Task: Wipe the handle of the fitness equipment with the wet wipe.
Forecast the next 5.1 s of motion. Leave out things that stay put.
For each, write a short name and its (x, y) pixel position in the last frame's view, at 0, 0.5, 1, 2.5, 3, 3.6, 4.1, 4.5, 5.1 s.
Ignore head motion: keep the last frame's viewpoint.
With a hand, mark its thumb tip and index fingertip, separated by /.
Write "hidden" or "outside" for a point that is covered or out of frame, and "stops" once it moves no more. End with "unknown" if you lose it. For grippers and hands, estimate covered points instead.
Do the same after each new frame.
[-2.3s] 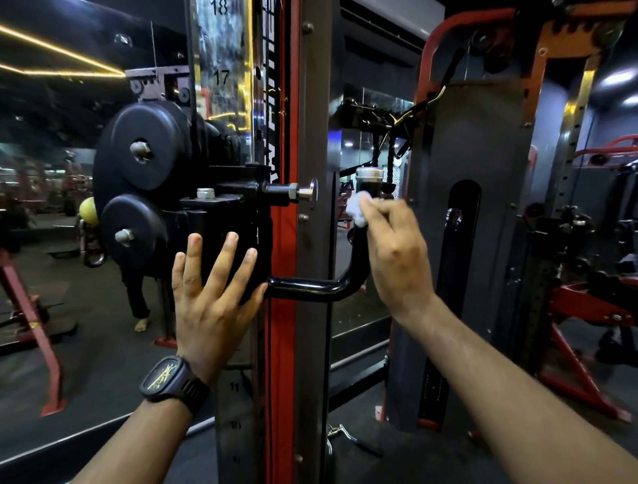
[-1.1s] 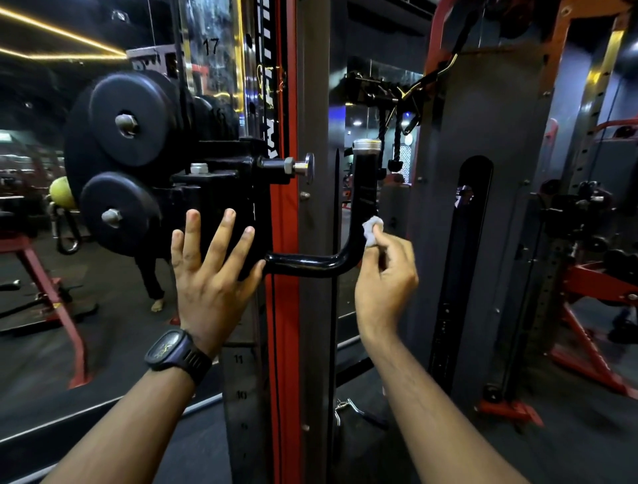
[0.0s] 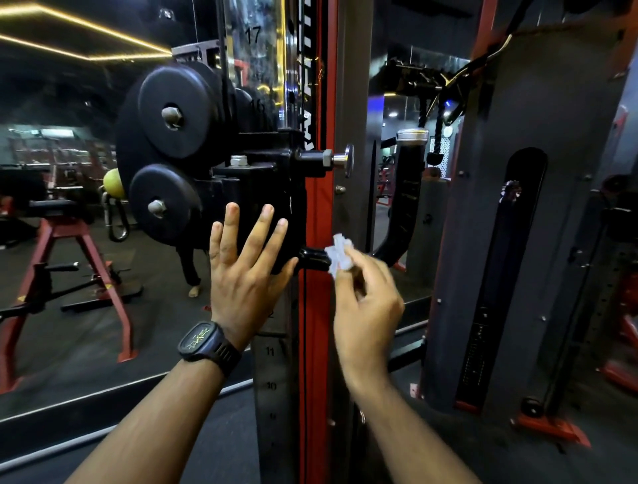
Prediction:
white wet wipe: (339, 254) (327, 248) (383, 222) (423, 212) (399, 263) (339, 278) (310, 283) (367, 312) outside
left hand: (288, 250)/(275, 219) (289, 248)/(276, 219) (290, 248)/(278, 222) (291, 247)/(279, 225) (289, 249)/(278, 225) (288, 253)/(280, 228) (274, 276)/(273, 262) (317, 319)/(320, 304) outside
right hand: (345, 258)/(340, 243) (341, 258)/(328, 246) (391, 245)/(388, 241) (414, 221)/(400, 211) (383, 274)/(373, 255) (323, 277)/(326, 265) (308, 287)/(302, 277) (369, 318)/(365, 314) outside

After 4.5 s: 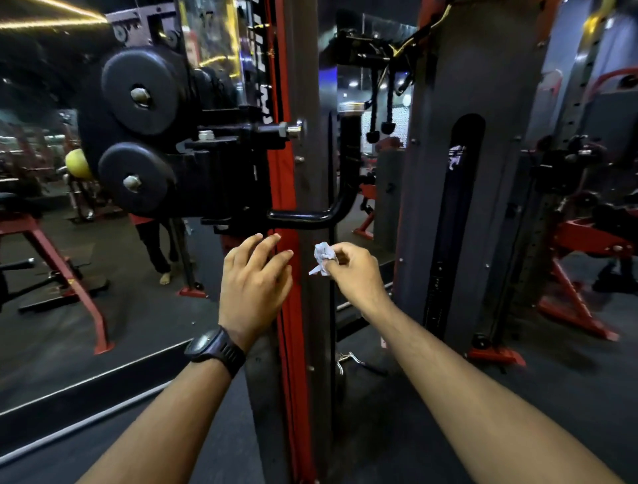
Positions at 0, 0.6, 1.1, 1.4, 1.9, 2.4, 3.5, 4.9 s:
white wet wipe: (323, 256) outside outside hidden hidden hidden hidden hidden
left hand: (282, 264)/(284, 252) (603, 324)/(596, 308) outside outside unknown
right hand: (325, 261)/(322, 258) outside outside unknown

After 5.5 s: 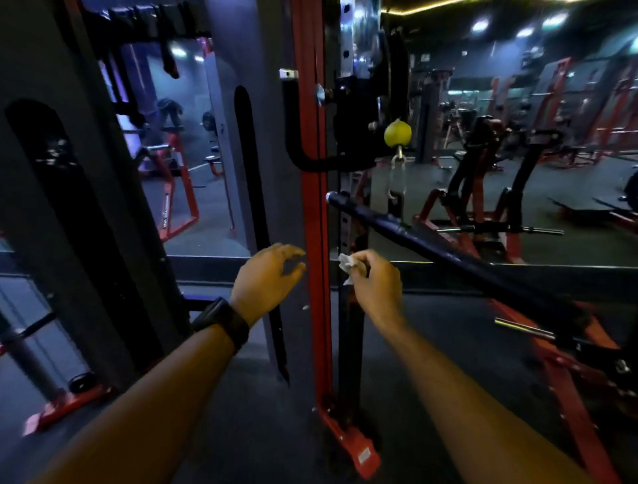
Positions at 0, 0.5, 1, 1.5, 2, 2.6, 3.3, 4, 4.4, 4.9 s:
white wet wipe: (348, 264) (323, 226) (325, 212) (301, 220) (323, 216) (351, 214) (339, 220) (387, 216) (415, 219) (396, 229)
black straight cable bar with chrome end caps: (401, 233) (401, 233) (407, 237) (384, 224) (391, 216) (400, 207) (412, 210) (411, 207) (410, 203) (408, 203)
left hand: (304, 260)/(305, 250) (318, 211)/(319, 191) (326, 217)/(332, 198) (302, 229)/(303, 213) (306, 233)/(307, 217) (314, 229)/(320, 218) (323, 234)/(328, 218) (321, 229)/(329, 219) stops
right hand: (345, 260)/(347, 262) (323, 231)/(326, 221) (323, 219)/(326, 208) (297, 229)/(305, 219) (317, 229)/(325, 217) (345, 227)/(347, 213) (341, 233)/(338, 218) (386, 235)/(384, 212) (409, 224)/(415, 218) (383, 233)/(389, 226)

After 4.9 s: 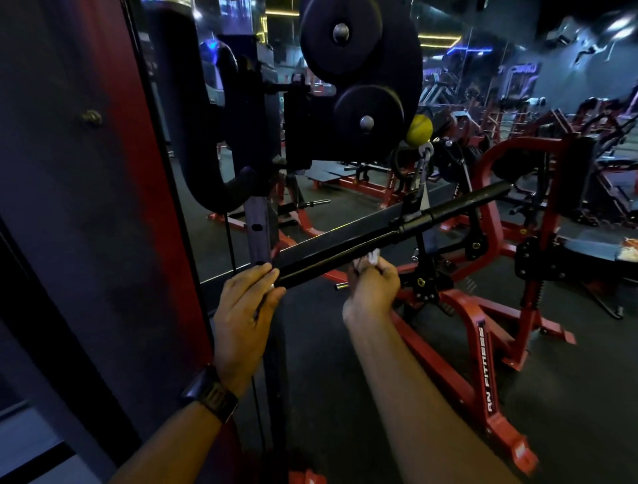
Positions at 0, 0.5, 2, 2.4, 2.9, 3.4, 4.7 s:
white wet wipe: (372, 257) (338, 279) (372, 241) (397, 237) (331, 252) (294, 268) (368, 243)
black straight cable bar with chrome end caps: (414, 226) (417, 229) (412, 236) (424, 233) (414, 235) (415, 241) (417, 229)
left hand: (278, 290)/(272, 271) (277, 295)/(272, 275) (273, 305)/(269, 286) (271, 304)/(267, 285) (271, 300)/(265, 281) (266, 299)/(261, 279) (285, 303)/(280, 283)
right hand: (353, 267)/(361, 256) (313, 287)/(318, 279) (367, 250)/(357, 246) (407, 255)/(399, 233) (342, 270)/(346, 258) (307, 295)/(307, 282) (380, 268)/(371, 240)

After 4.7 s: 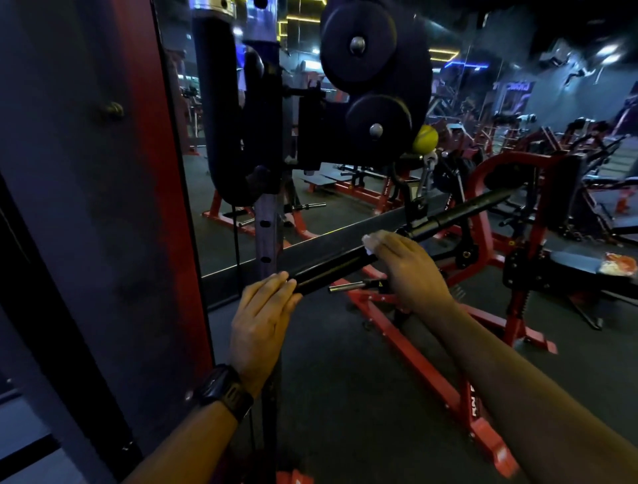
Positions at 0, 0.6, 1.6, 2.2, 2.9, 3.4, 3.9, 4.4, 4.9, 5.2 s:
white wet wipe: (370, 244) (414, 242) (445, 226) (462, 210) (450, 207) (466, 203) (495, 208) (445, 223) (430, 229) (445, 198)
black straight cable bar with chrome end caps: (419, 232) (429, 227) (408, 235) (402, 229) (400, 227) (399, 229) (401, 227) stops
left hand: (292, 296)/(287, 278) (309, 280)/(317, 260) (424, 246)/(428, 225) (413, 236)/(423, 218) (412, 234)/(419, 217) (409, 236)/(418, 218) (414, 233)/(417, 217) (411, 232)/(417, 215) (409, 232)/(418, 214) (418, 233)/(423, 216)
right hand: (381, 267)/(373, 241) (418, 254)/(414, 237) (454, 233)/(442, 220) (457, 222)/(450, 209) (459, 220)/(453, 206) (479, 218)/(472, 201) (491, 211)/(498, 204) (440, 225)/(445, 219) (425, 231)/(422, 226) (449, 210)/(440, 200)

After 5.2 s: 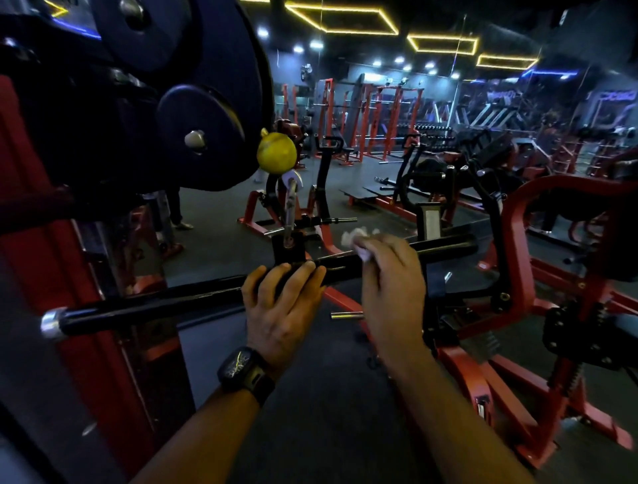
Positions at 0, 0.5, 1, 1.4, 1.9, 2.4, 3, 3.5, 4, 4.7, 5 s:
white wet wipe: (356, 242) (331, 252) (375, 249) (411, 246) (454, 242) (431, 270) (343, 255) hidden hidden hidden hidden
black straight cable bar with chrome end caps: (289, 277) (296, 274) (295, 273) (296, 273) (297, 269) (292, 268) (289, 259) (303, 257) (312, 255) stops
left hand: (317, 288)/(316, 266) (321, 281)/(321, 262) (322, 280)/(318, 261) (322, 281)/(319, 261) (321, 282)/(319, 261) (315, 278)/(313, 260) (301, 274)/(302, 249) (323, 267)/(319, 245) (335, 265)/(333, 244) stops
right hand: (359, 260)/(350, 244) (360, 269)/(336, 243) (403, 267)/(382, 241) (427, 269)/(416, 243) (449, 267)/(443, 242) (415, 272)/(425, 261) (347, 256)/(346, 249) (339, 242)/(325, 248) (408, 230)/(394, 230) (448, 227)/(431, 218) (485, 238)/(480, 208)

